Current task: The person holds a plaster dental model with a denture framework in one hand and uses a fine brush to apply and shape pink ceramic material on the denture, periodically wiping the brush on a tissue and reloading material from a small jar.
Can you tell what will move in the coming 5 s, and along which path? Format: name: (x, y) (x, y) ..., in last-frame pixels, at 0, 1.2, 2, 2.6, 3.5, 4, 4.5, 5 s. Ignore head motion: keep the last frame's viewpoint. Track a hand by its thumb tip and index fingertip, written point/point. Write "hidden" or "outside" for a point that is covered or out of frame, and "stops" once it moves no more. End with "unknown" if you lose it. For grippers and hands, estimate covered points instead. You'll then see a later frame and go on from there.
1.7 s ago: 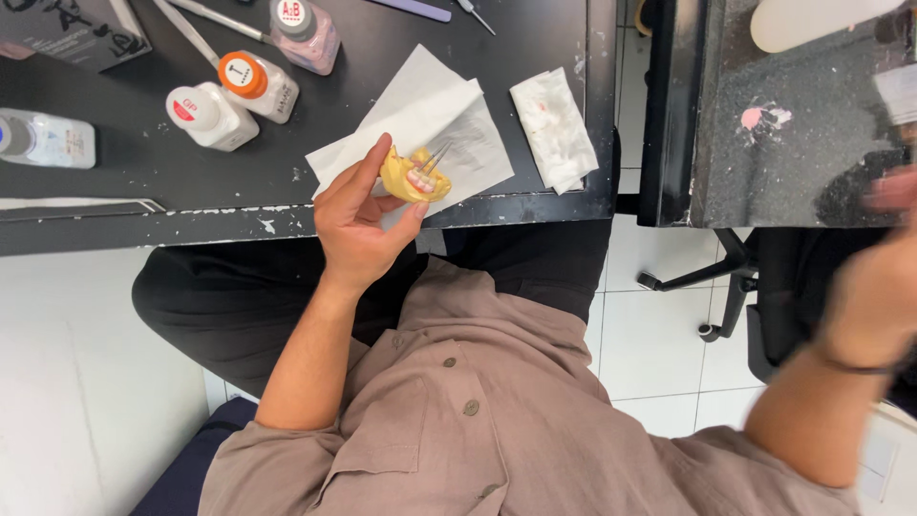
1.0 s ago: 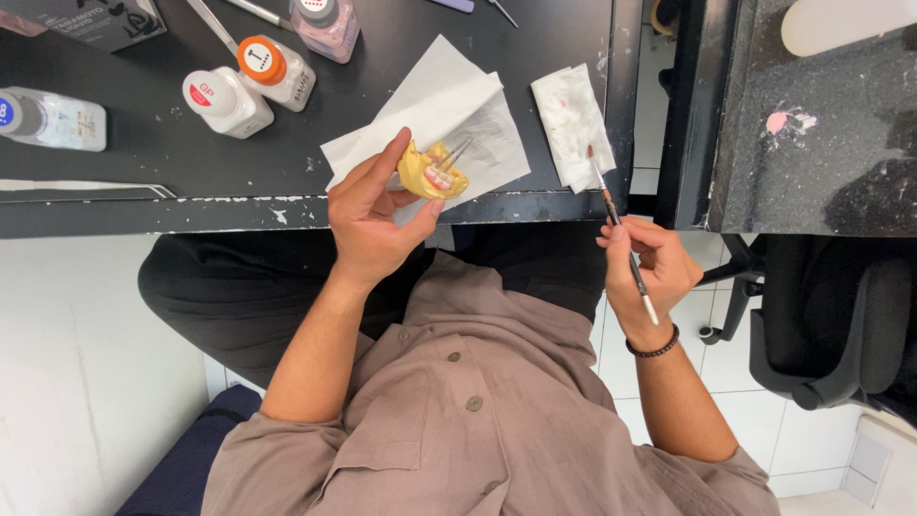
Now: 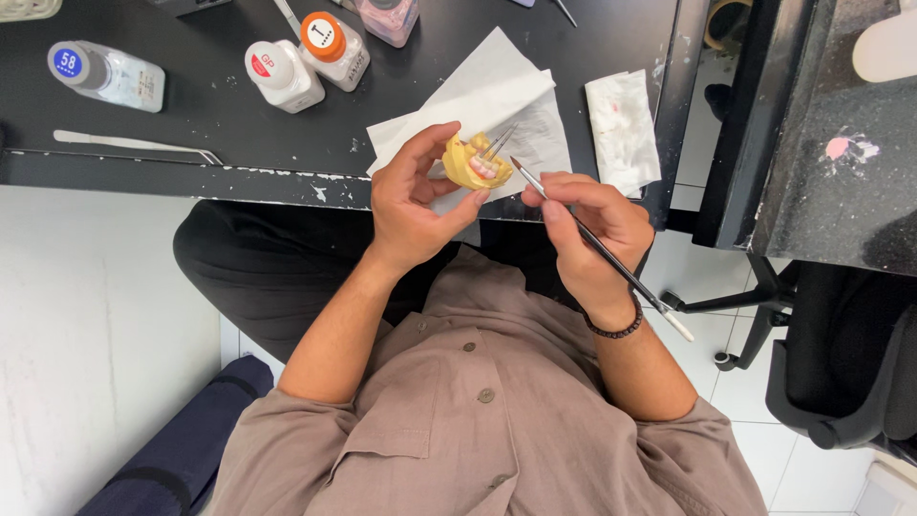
yellow plaster dental model with denture: (476, 162) (477, 162) (475, 163) (423, 141) (467, 183) (472, 192) stops
fine black-handled brush: (599, 247) (606, 258) (596, 267) (632, 271) (576, 253) (586, 265) (581, 269) (580, 271)
left hand: (483, 189)/(457, 121) (485, 190)/(458, 126) (481, 189)/(453, 121) (401, 147)/(422, 85) (486, 182)/(483, 161) (482, 190)/(491, 172) stops
right hand: (548, 204)/(552, 195) (530, 192)/(547, 203) (535, 199)/(555, 199) (598, 180)/(597, 165) (527, 212)/(546, 215) (525, 223)/(543, 228) (518, 225)/(537, 232) (516, 225)/(537, 232)

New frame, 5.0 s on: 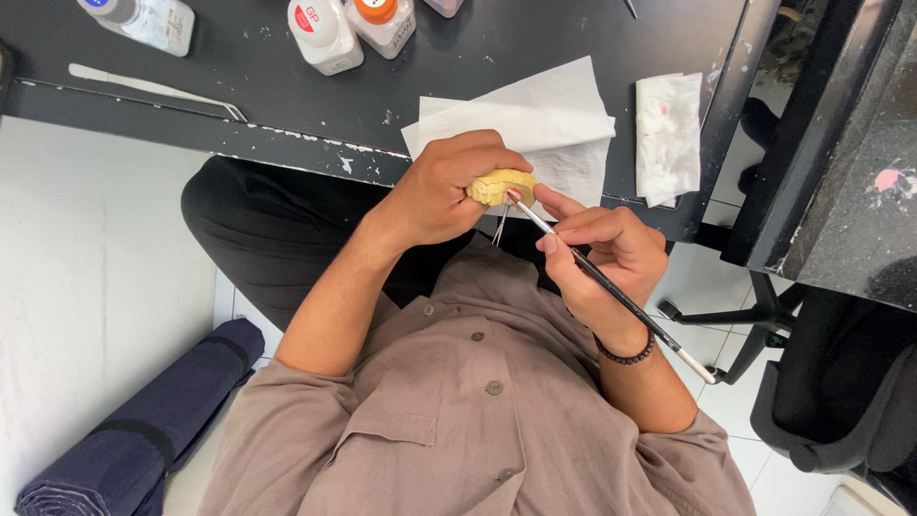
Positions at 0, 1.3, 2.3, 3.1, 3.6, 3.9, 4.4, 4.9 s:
yellow plaster dental model with denture: (502, 188) (498, 186) (500, 190) (500, 209) (500, 206) (497, 201) (499, 183) (499, 184)
fine black-handled brush: (608, 284) (599, 292) (601, 290) (644, 283) (634, 287) (612, 298) (579, 293) (579, 292)
left hand: (517, 187)/(526, 168) (514, 187)/(524, 168) (514, 189)/(524, 171) (498, 209)/(529, 198) (508, 208)/(532, 192) (514, 203)/(531, 181) (511, 188)/(528, 156) (506, 187)/(529, 157)
right hand: (547, 228)/(568, 239) (542, 234)/(563, 242) (546, 234)/(565, 242) (546, 231)/(565, 242) (547, 229)/(565, 237) (542, 233)/(564, 240) (524, 229)/(543, 228) (525, 225)/(548, 224)

